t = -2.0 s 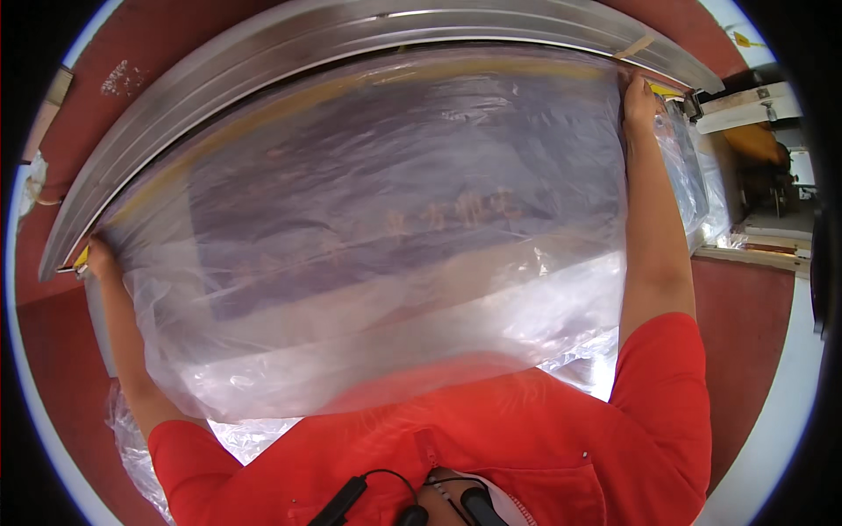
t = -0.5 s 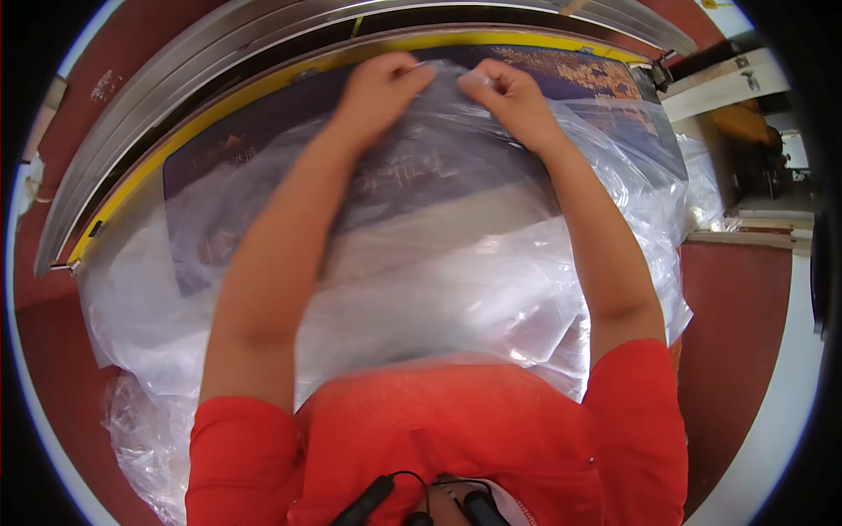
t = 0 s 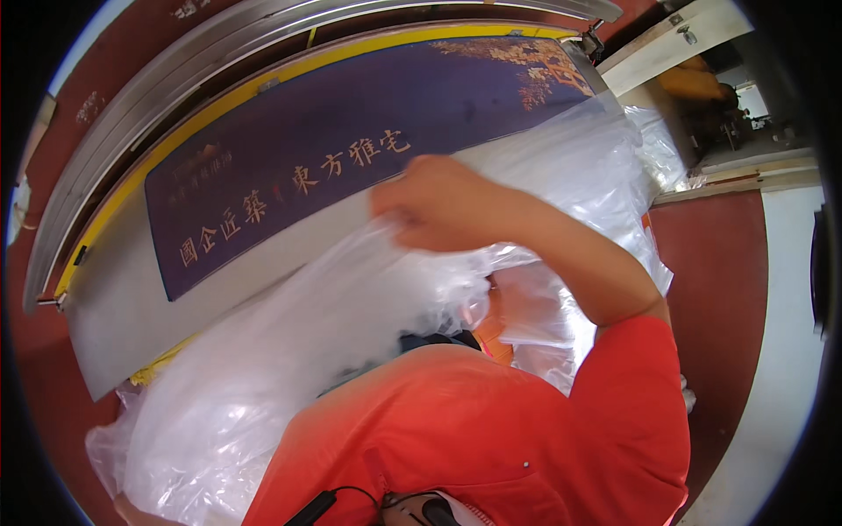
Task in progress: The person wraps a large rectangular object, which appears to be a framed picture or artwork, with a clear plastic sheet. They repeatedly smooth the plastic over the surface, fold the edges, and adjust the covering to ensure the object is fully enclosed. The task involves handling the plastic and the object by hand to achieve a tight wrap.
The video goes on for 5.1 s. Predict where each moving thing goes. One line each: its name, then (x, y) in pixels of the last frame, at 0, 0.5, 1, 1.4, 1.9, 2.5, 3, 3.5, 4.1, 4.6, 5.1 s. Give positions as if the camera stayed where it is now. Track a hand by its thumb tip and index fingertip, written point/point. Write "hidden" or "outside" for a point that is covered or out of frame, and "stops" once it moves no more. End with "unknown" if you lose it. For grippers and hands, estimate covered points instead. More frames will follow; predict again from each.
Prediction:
large clear plastic sheet: (329, 309) (384, 190) (318, 242) (258, 321) (259, 313) (254, 326) (351, 308) (338, 250) (339, 255) (332, 261) (308, 212)
left hand: (103, 453)/(102, 456) (80, 277)/(78, 283) (85, 325)/(85, 328) (90, 300)/(89, 306) (88, 301)/(88, 302) (90, 300)/(90, 304) (86, 305)/(84, 311) (89, 311)/(89, 320) (87, 337)/(88, 343) (73, 380)/(76, 374) (66, 279)/(63, 289)
right hand: (400, 225)/(392, 211) (700, 74)/(720, 51) (532, 75)/(538, 57) (501, 64)/(503, 42) (163, 394)/(168, 372) (691, 146)/(677, 139) (674, 156)/(660, 152) (577, 129)/(593, 111) (473, 120)/(490, 84) (491, 74)/(502, 70) (507, 21)/(513, 32)

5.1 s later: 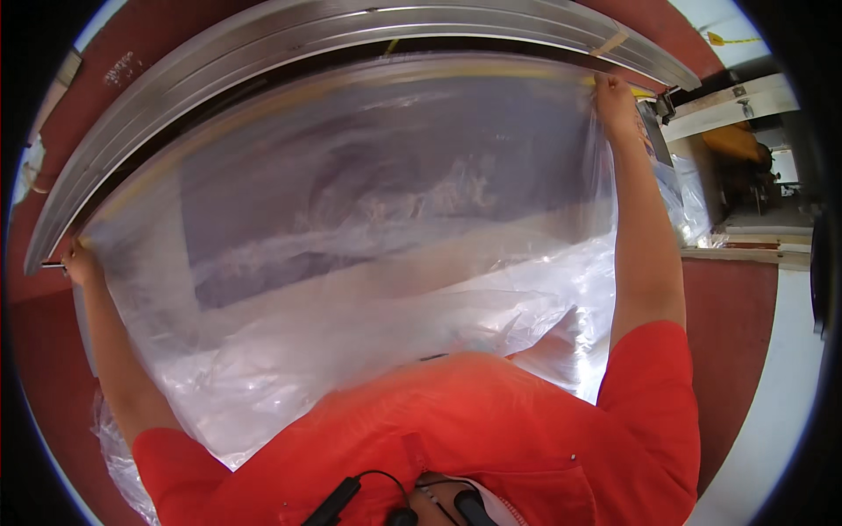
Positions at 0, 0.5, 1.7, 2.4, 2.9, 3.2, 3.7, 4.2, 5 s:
large clear plastic sheet: (362, 230) (346, 227) (396, 268) (383, 311) (432, 250) (379, 262) (287, 320) (300, 311) (379, 292)
left hand: (76, 239)/(72, 248) (92, 230)/(90, 234) (187, 155)/(196, 158) (108, 355)/(110, 360) (94, 245)/(92, 245) (98, 269)/(94, 272) (97, 276)/(95, 279) (102, 264)/(101, 267) (99, 261)/(96, 265)
right hand: (596, 72)/(597, 83) (602, 76)/(599, 81) (486, 111)/(486, 116) (419, 272)/(424, 257) (766, 163)/(762, 148) (625, 170)/(635, 143) (525, 81)/(520, 69) (199, 419)/(215, 399) (729, 303)/(699, 264)

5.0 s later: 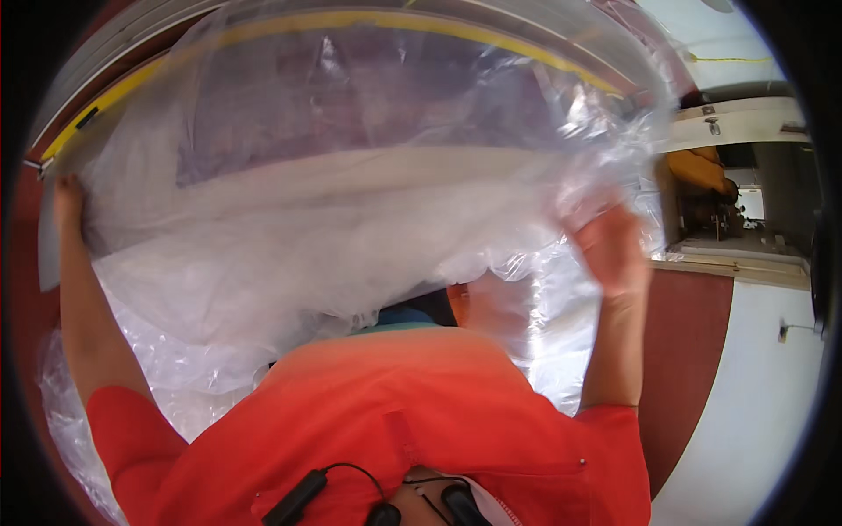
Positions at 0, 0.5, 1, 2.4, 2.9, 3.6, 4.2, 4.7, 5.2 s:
large clear plastic sheet: (362, 191) (370, 205) (368, 199) (340, 158) (355, 161) (390, 196) (440, 208) (444, 195) (359, 238)
left hand: (71, 173)/(67, 179) (65, 183)/(61, 189) (61, 197)/(58, 204) (53, 162)/(51, 159) (59, 150)/(60, 151) (112, 123)/(113, 120) (530, 102)/(512, 106) (229, 84)/(238, 71) unknown
right hand: (688, 212)/(656, 179) (590, 187)/(598, 188) (558, 110)/(566, 102) (575, 68)/(576, 77) (589, 70)/(577, 75) (394, 170)/(407, 108) (452, 207)/(478, 162) (463, 87)/(480, 63) (583, 178)/(576, 174)

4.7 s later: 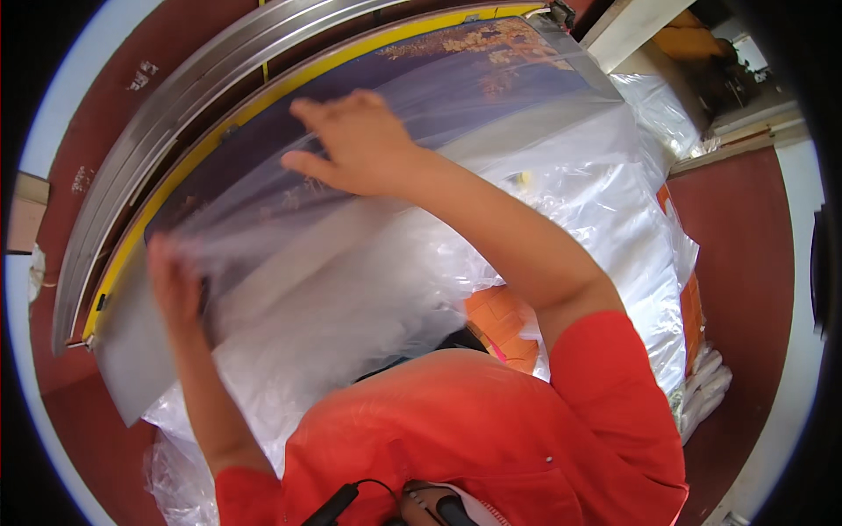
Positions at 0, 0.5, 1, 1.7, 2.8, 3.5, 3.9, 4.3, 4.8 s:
large clear plastic sheet: (368, 250) (333, 311) (344, 215) (247, 329) (252, 367) (274, 335) (304, 298) (304, 294) (290, 296)
left hand: (163, 261)/(164, 247) (124, 447)/(117, 450) (105, 329)/(95, 330) (110, 365)/(113, 375) (114, 354)/(116, 360) (116, 352)/(115, 357) (115, 358)/(116, 366) (117, 369)/(119, 374) (104, 432)/(107, 422)
right hand: (299, 159)/(307, 115) (499, 149)/(499, 143) (556, 95)/(565, 62) (470, 47)/(470, 27) (486, 196)/(489, 172) unknown

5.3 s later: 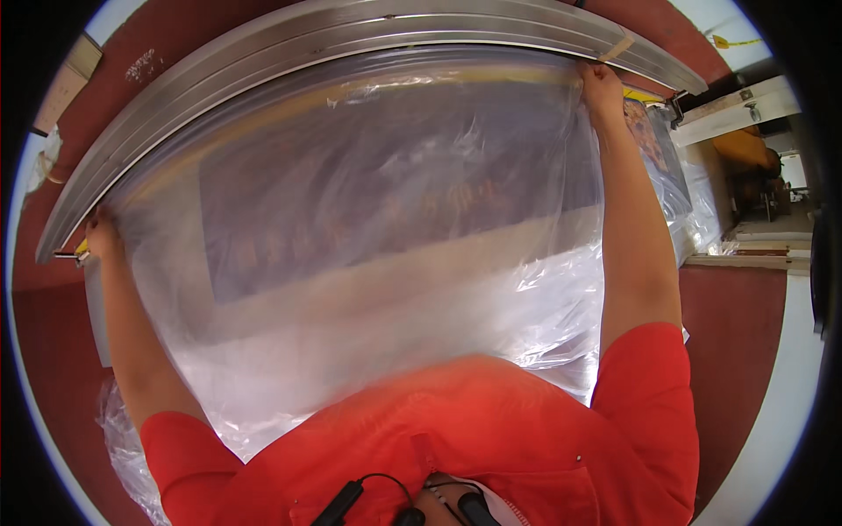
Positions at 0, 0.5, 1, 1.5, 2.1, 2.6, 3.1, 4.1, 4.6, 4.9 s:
large clear plastic sheet: (368, 230) (360, 238) (354, 249) (388, 263) (360, 296) (351, 302) (390, 320) (383, 278) (381, 301) (346, 277)
left hand: (104, 207)/(104, 221) (102, 216)/(114, 220) (88, 221)/(93, 221) (223, 133)/(221, 129) (152, 240)/(152, 249) (129, 228)/(122, 234) (132, 223)/(126, 225) (135, 282)/(133, 288) (121, 375)/(123, 365) (89, 314)/(92, 308)
right hand: (576, 68)/(580, 79) (593, 78)/(596, 86) (542, 76)/(550, 82) (472, 118)/(474, 122) (487, 237)/(492, 177) (557, 351)/(549, 339) (635, 283)/(627, 279) (506, 175)/(509, 126) (494, 108)/(509, 104) (521, 98)/(520, 109)

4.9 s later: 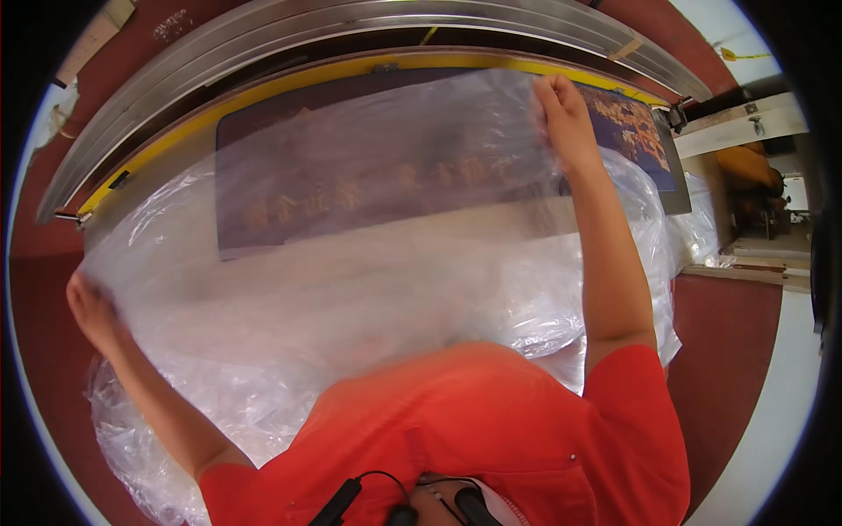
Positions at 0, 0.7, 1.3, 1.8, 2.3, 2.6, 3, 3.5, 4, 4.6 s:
large clear plastic sheet: (355, 243) (368, 210) (377, 217) (325, 355) (386, 397) (346, 362) (372, 365) (429, 250) (361, 265) (295, 300)
left hand: (84, 276)/(88, 271) (138, 150)/(143, 160) (131, 155)/(139, 156) (164, 359)/(159, 354) (389, 279)/(391, 274) (135, 303)/(140, 278) (41, 289)/(44, 266) (115, 246)/(110, 239) (109, 272)/(107, 280) (112, 255)/(111, 259)
right hand: (537, 86)/(535, 97) (573, 62)/(569, 75) (552, 58)/(552, 70) (338, 232)/(360, 230) (424, 317)/(409, 285) (417, 314)/(416, 303) (681, 267)/(673, 259) (665, 203)/(674, 183) (639, 141)/(644, 123) (385, 382)/(376, 344)

